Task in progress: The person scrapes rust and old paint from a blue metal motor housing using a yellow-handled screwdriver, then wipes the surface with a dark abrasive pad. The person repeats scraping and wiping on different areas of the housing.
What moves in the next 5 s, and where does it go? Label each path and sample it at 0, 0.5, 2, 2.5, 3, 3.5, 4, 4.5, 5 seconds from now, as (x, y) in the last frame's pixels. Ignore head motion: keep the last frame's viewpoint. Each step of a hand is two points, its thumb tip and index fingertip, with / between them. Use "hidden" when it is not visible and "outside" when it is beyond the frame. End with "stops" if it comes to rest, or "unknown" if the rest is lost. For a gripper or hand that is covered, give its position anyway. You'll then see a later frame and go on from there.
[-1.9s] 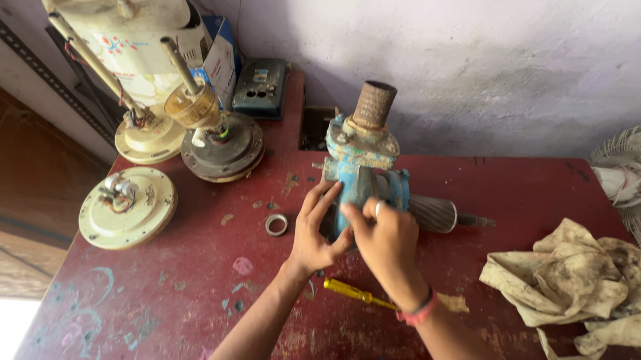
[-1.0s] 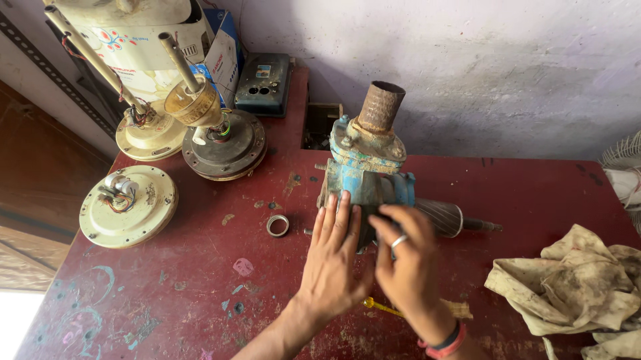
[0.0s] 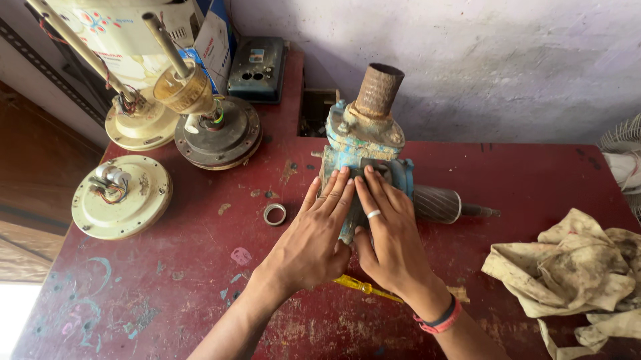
dark abrasive pad: (358, 186) (357, 191) (354, 174) (362, 173) (362, 181) (352, 187) (365, 197) (362, 196) (366, 200)
left hand: (340, 246)/(348, 177) (338, 254)/(348, 185) (344, 235)/(340, 154) (328, 233)/(327, 154) (327, 226)/(332, 159) (357, 243)/(324, 165) (357, 236)/(329, 171) (359, 237)/(330, 169) (352, 241)/(335, 169)
right hand: (367, 231)/(364, 182) (362, 240)/(364, 186) (358, 218)/(360, 166) (332, 207)/(355, 165) (338, 229)/(345, 183) (345, 209)/(347, 182) (345, 200)/(361, 181) (356, 209)/(368, 184) (353, 210)/(367, 190)

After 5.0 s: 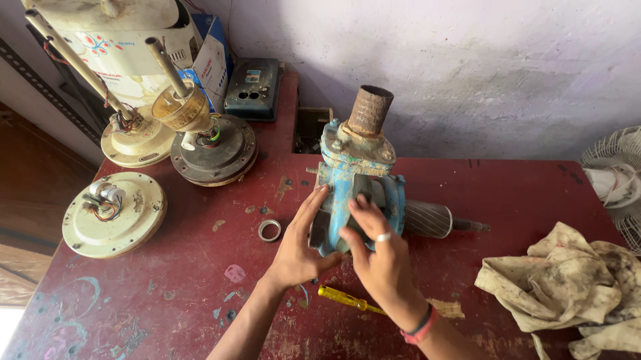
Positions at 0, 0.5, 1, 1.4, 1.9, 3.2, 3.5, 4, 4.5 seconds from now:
dark abrasive pad: (356, 215) (348, 205) (352, 209) (346, 210) (343, 232) (324, 183) (326, 211) (326, 213) (326, 219)
left hand: (343, 256)/(326, 186) (347, 280)/(335, 220) (384, 282)/(338, 216) (394, 283)/(346, 215) (381, 252)/(327, 201) (368, 240)/(324, 182) (335, 225)/(322, 206) (345, 247)/(323, 214) (329, 244)/(323, 222)
right hand: (343, 225)/(356, 206) (339, 226)/(340, 212) (357, 233)/(352, 213) (355, 240)/(368, 221) (359, 236)/(355, 224) (371, 225)/(375, 220) stops

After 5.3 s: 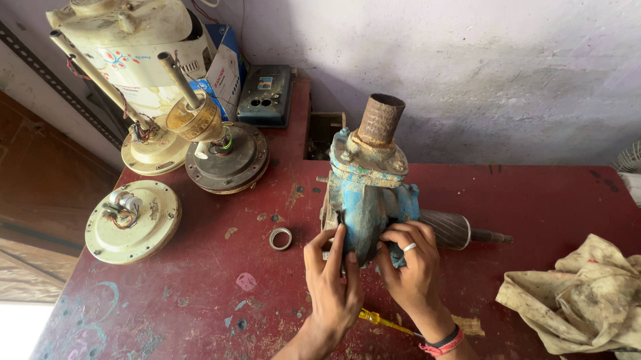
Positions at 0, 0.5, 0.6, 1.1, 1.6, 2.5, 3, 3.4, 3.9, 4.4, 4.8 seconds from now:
yellow-handled screwdriver: (374, 317) (374, 317) (374, 317) (374, 317) (374, 317) (374, 317) (374, 317) (374, 317) (374, 317) (372, 316) (418, 236)
dark abrasive pad: (340, 218) (341, 215) (339, 210) (337, 216) (336, 222) (339, 219) (341, 220) (343, 216) (338, 225) (262, 235) (262, 235)
left hand: (348, 252)/(338, 225) (337, 242)/(342, 225) (335, 241)/(341, 221) (331, 245)/(341, 223) (332, 245)/(341, 224) (335, 237)/(344, 218) (333, 231)/(343, 214) (334, 232)/(342, 213) (329, 248)/(343, 224) (302, 176)/(300, 153) (355, 150)/(354, 126)
right hand: (381, 242)/(384, 237) (382, 244)/(384, 240) (381, 244)/(384, 239) (380, 245)/(383, 240) (380, 246)/(383, 239) (382, 204)/(387, 205) (438, 178)/(434, 192) (419, 202)/(416, 210) (405, 214)/(406, 221) (396, 342)/(398, 326) (412, 278)/(409, 277)

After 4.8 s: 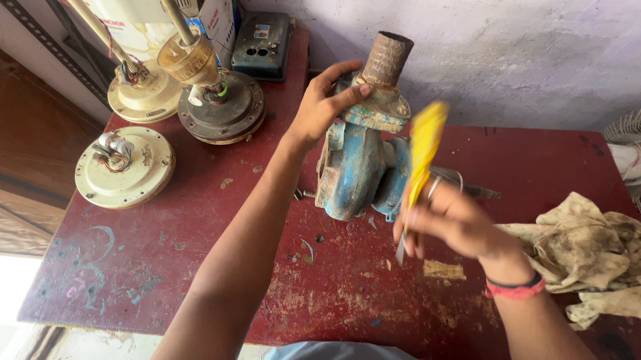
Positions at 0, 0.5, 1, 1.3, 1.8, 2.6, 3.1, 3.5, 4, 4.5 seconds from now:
yellow-handled screwdriver: (419, 175) (425, 111) (402, 94) (393, 92) (381, 85) (391, 78) (377, 90) (385, 102) (421, 97) (437, 95)
blue metal motor housing: (363, 146) (360, 144) (353, 145) (350, 146) (349, 145) (356, 143) (351, 144) (353, 144) (360, 142) (360, 142)
left hand: (361, 88)/(359, 67) (357, 93)/(361, 71) (357, 93)/(361, 72) (357, 93)/(361, 72) (354, 93)/(358, 72) (324, 137)/(322, 115) (321, 123)/(331, 118) (321, 123)/(331, 119) (281, 127)/(288, 117) (286, 205)/(272, 167)
right hand: (411, 214)/(407, 214) (378, 135)/(378, 130) (366, 126)/(377, 124) (357, 125)/(369, 120) (352, 118)/(360, 110) (356, 115)/(367, 106) (348, 128)/(355, 127) (357, 133)/(361, 123) (382, 129)/(390, 126) (395, 124)/(402, 126)

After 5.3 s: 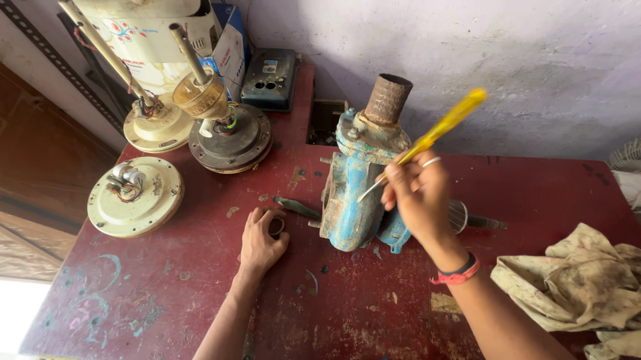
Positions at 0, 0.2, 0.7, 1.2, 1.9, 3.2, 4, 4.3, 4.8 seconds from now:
yellow-handled screwdriver: (426, 141) (433, 137) (435, 141) (437, 140) (421, 134) (398, 128) (397, 146) (373, 269) (333, 271)
left hand: (281, 235)/(280, 216) (284, 233)/(281, 213) (327, 155)/(329, 117) (333, 136)/(353, 113) (347, 134)/(354, 115) (347, 134)/(354, 115) (346, 132)/(354, 114) (338, 155)/(321, 146) (339, 211)/(354, 225)
right hand: (391, 165)/(395, 164) (392, 163)/(399, 162) (400, 165)/(406, 162) (399, 164)/(404, 161) (388, 161)/(391, 160) (368, 160)/(374, 159) (369, 174)/(374, 169) (359, 232)/(367, 223) (345, 245)/(341, 237)

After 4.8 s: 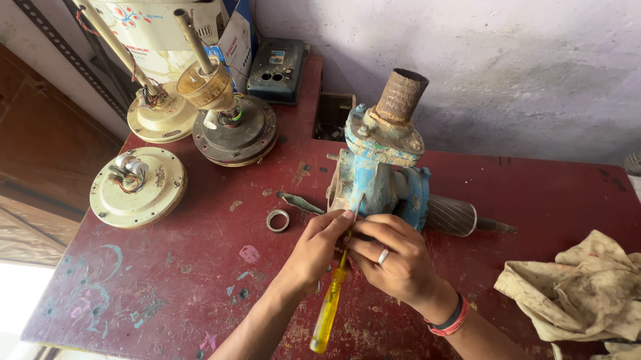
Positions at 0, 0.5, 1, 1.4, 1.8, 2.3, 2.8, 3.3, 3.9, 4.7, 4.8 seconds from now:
yellow-handled screwdriver: (339, 275) (329, 272) (374, 252) (422, 222) (418, 233) (408, 231) (400, 242) (401, 242) (404, 238) (408, 235) (400, 226)
left hand: (346, 212)/(361, 227) (343, 209)/(352, 222) (347, 180)/(361, 192) (377, 77)/(363, 50) (407, 94)/(404, 63) (406, 94)/(405, 64) (407, 94)/(404, 63) (405, 93)/(402, 62) (405, 93)/(401, 61) (356, 173)/(340, 127) (362, 180)/(348, 136)
right hand: (352, 248)/(348, 241) (368, 232)/(364, 228) (355, 228)/(360, 213) (396, 202)/(400, 194) (393, 210)/(397, 203) (385, 213)/(388, 206) (378, 212)/(381, 207) (378, 217)/(382, 212) (381, 210)/(385, 207) stops

